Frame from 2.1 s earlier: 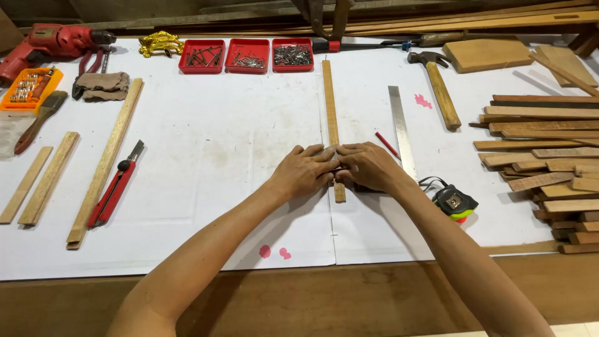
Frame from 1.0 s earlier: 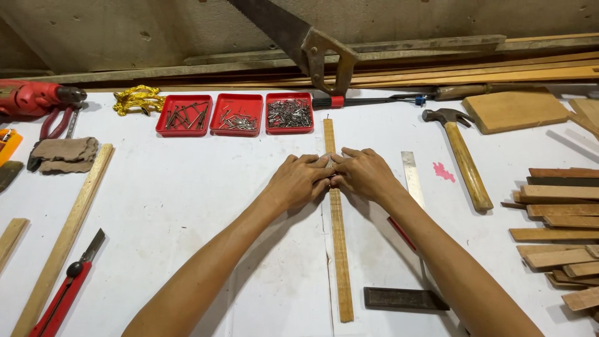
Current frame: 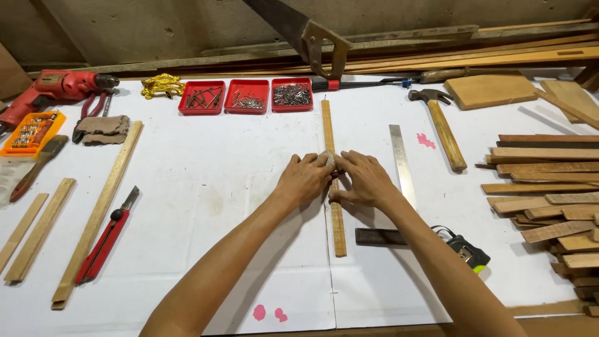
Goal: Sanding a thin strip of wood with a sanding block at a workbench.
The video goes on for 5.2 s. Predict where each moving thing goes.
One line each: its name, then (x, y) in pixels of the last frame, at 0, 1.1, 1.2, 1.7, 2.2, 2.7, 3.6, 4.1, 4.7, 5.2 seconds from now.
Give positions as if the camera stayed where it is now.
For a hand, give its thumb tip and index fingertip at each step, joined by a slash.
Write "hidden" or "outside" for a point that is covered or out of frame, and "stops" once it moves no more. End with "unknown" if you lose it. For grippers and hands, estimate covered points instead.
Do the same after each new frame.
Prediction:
folded sandpaper sanding block: (326, 161) (325, 112) (325, 112) (326, 143) (332, 211) (329, 188) (325, 119) (327, 160) (325, 154) (324, 121)
left hand: (330, 177)/(328, 170) (331, 125)/(329, 119) (331, 125)/(330, 118) (331, 160)/(336, 147) (339, 234)/(340, 218) (333, 211)/(337, 196) (329, 134)/(332, 124) (331, 177)/(336, 165) (331, 171)/(333, 161) (329, 136)/(331, 126)
right hand: (331, 200)/(336, 156) (333, 166)/(336, 114) (332, 165)/(336, 113) (336, 188)/(341, 145) (343, 264)/(348, 212) (334, 237)/(345, 190) (332, 180)/(338, 124) (333, 183)/(345, 171) (334, 183)/(340, 158) (330, 146)/(338, 126)

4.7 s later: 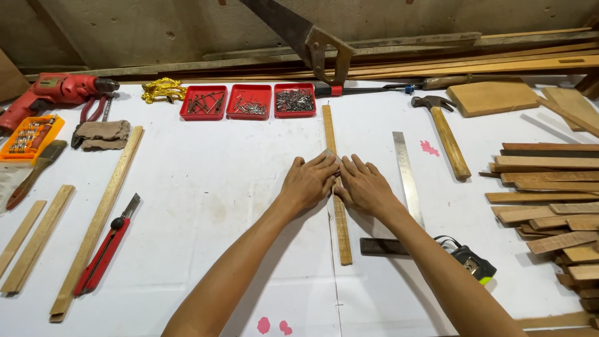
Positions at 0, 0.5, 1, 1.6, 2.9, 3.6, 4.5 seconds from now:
folded sandpaper sanding block: (328, 160) (326, 126) (326, 148) (332, 213) (324, 121) (325, 153) (327, 134)
left hand: (333, 177)/(336, 166) (331, 142)/(333, 131) (331, 166)/(333, 153) (336, 238)/(338, 225) (328, 136)/(331, 125) (330, 170)/(333, 157) (331, 148)/(335, 139)
right hand: (336, 189)/(342, 163) (332, 152)/(340, 131) (332, 182)/(340, 149) (338, 259)/(345, 214) (329, 181)/(336, 129) (328, 202)/(338, 157) (327, 195)/(343, 139)

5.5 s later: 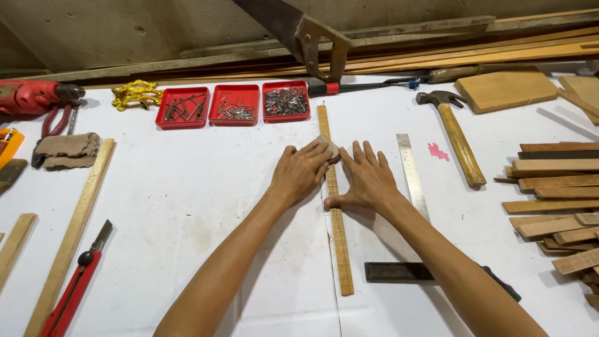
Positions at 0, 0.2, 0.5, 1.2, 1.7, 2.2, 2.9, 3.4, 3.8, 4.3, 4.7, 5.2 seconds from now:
folded sandpaper sanding block: (324, 149) (327, 146) (326, 181) (326, 144) (326, 183) (316, 219) (322, 225) (329, 225) (330, 213) (327, 223) (327, 210) (332, 250)
left hand: (326, 165)/(331, 153) (330, 160)/(334, 150) (326, 199)/(333, 188) (326, 160)/(331, 150) (328, 201)/(333, 188) (322, 242)/(329, 221) (334, 248)/(337, 227) (341, 248)/(345, 230) (339, 234)/(343, 214) (336, 247)/(341, 225) (337, 230)/(341, 212) (333, 276)/(342, 258)
right hand: (325, 211)/(344, 149) (323, 209)/(346, 150) (325, 208)/(344, 155) (324, 206)/(346, 155) (329, 219)/(345, 189) (350, 307)/(343, 218) (350, 301)/(347, 211) (349, 306)/(350, 210) (347, 300)/(353, 207) (345, 305)/(351, 209) (347, 302)/(352, 209) (349, 303)/(349, 213)

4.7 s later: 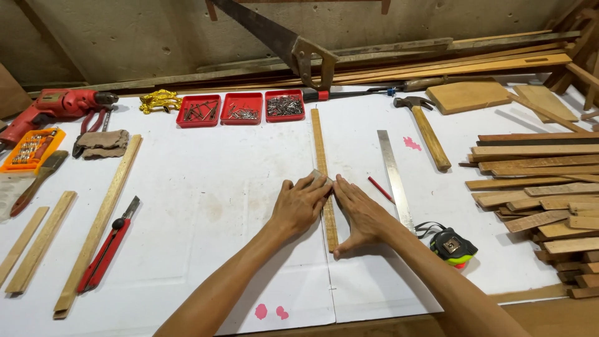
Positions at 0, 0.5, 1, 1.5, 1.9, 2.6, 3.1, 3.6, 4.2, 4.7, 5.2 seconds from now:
folded sandpaper sanding block: (317, 183) (320, 216) (314, 170) (321, 216) (315, 166) (326, 219) (320, 155) (326, 209) (317, 179) (320, 203) (318, 177)
left hand: (326, 199)/(329, 185) (323, 235)/(330, 221) (321, 184)/(326, 173) (323, 235)/(331, 221) (322, 184)/(327, 174) (328, 240)/(336, 227) (324, 172)/(329, 162) (329, 234)/(333, 219) (327, 198)/(329, 188) (329, 224)/(332, 210) (328, 196)/(331, 184)

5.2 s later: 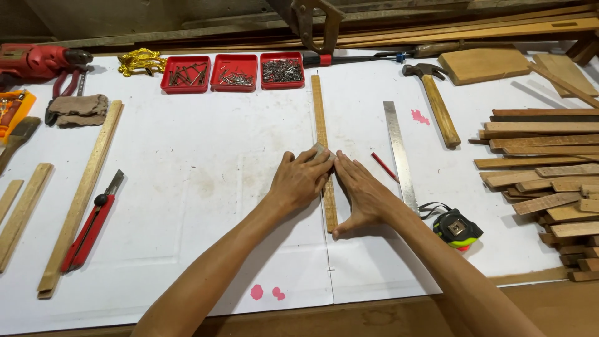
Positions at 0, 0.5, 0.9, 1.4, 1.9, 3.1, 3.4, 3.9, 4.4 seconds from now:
thin wooden strip: (324, 153) (324, 155) (323, 154) (326, 154) (333, 203) (327, 211) stops
folded sandpaper sanding block: (318, 156) (310, 205) (279, 212) (276, 203) (276, 203) (255, 191) (258, 181) (327, 201) (316, 158)
left hand: (328, 175)/(332, 162) (314, 218)/(323, 202) (308, 213)/(308, 191) (332, 195)/(330, 169) (346, 259)/(332, 231) (268, 192)/(276, 194) (264, 177)/(278, 160) (325, 178)/(324, 173) (317, 158)/(321, 137)
right hand: (334, 239)/(340, 158) (337, 243)/(334, 168) (333, 233)/(336, 166) (340, 198)/(333, 167) (333, 205)/(335, 187) (286, 182)/(284, 180) (291, 169)/(294, 170) (334, 180)/(333, 178) (324, 173)/(327, 150)

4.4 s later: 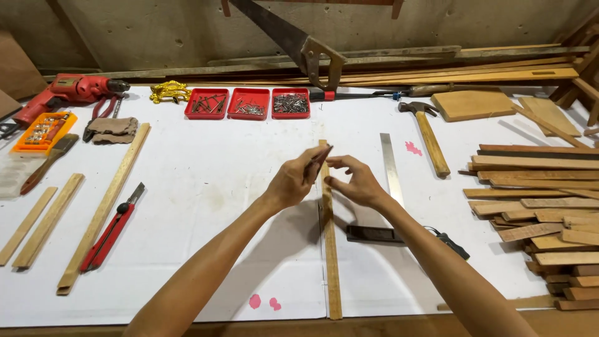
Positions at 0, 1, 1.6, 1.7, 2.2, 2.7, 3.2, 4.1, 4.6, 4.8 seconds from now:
thin wooden strip: (328, 225) (330, 221) (329, 209) (329, 210) (327, 215) (330, 207) (329, 210) (328, 216) (329, 205) (330, 205)
folded sandpaper sanding block: (316, 163) (314, 174) (313, 140) (313, 139) (310, 173) (314, 129) (315, 163) (314, 177) (314, 126) (313, 126)
left hand: (318, 167)/(323, 149) (322, 188)/(326, 176) (317, 154)/(325, 141) (318, 154)/(325, 142) (319, 192)/(325, 178) (322, 145)/(324, 139) (318, 183)/(325, 168) (325, 197)/(327, 186) (319, 144)/(325, 133) (319, 145)/(325, 135)
right hand: (325, 181)/(329, 162) (327, 208)/(336, 153) (326, 207)/(339, 146) (327, 208)/(339, 149) (326, 209)/(336, 151) (327, 204)/(339, 150) (327, 208)/(335, 150) (327, 208)/(336, 151) (327, 206)/(340, 146) (327, 205)/(339, 147)

